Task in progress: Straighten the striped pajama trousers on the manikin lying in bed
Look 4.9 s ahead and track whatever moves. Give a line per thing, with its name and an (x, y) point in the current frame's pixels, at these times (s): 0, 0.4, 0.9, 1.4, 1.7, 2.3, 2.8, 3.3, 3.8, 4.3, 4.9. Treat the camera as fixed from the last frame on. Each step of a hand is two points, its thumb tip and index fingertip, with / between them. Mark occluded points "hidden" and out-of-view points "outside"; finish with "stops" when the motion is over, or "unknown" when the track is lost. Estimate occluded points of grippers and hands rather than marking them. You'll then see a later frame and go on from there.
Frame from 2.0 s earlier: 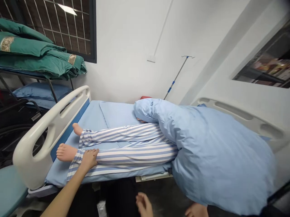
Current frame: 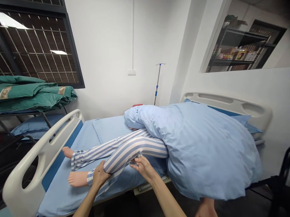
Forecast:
manikin's left leg: (121, 156) (127, 152) (127, 150) (124, 155) (109, 163) (106, 172) (122, 157) (123, 159) (116, 165) (110, 173) (122, 155)
striped pajama trousers: (131, 146) (133, 143) (134, 141) (133, 144) (128, 150) (129, 158) (130, 147) (130, 149) (130, 153) (127, 158) (130, 146)
left hand: (108, 173)/(107, 162) (117, 168)/(114, 159) (117, 167)/(115, 158) (110, 171)/(110, 160) (90, 174)/(94, 161) (82, 185)/(89, 170) (109, 173)/(109, 160) (114, 174)/(112, 164) (97, 181)/(100, 167) (81, 184)/(90, 169) (109, 172)/(108, 158)
right hand: (136, 158)/(136, 156) (138, 153)/(136, 150) (138, 150)/(139, 150) (135, 155)/(138, 155) (128, 165)/(129, 165) (123, 174)/(123, 174) (138, 159)/(136, 155) (136, 159)/(136, 155) (133, 168)/(134, 166) (123, 176)/(123, 174) (138, 159)/(137, 154)

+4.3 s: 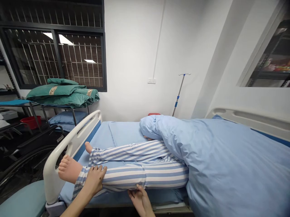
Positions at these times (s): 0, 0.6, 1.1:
manikin's left leg: (124, 178) (138, 162) (141, 164)
striped pajama trousers: (143, 167) (147, 154) (148, 155)
left hand: (98, 180)/(106, 168) (123, 176)/(123, 162) unknown
right hand: (138, 185)/(137, 183) (157, 171)/(155, 165) (157, 171)/(155, 164)

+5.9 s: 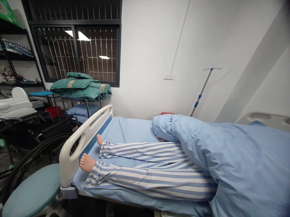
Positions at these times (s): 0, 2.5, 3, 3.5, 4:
manikin's left leg: (145, 180) (141, 179) (138, 178) (132, 170) (141, 174)
striped pajama trousers: (159, 169) (159, 169) (159, 169) (149, 167) (155, 165)
right hand: (121, 190)/(120, 183) (122, 210)/(122, 191) (93, 153)/(96, 142) (103, 151)/(107, 144) (111, 150)/(112, 146)

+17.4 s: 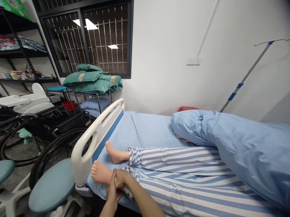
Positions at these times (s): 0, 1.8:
manikin's left leg: (168, 194) (172, 197)

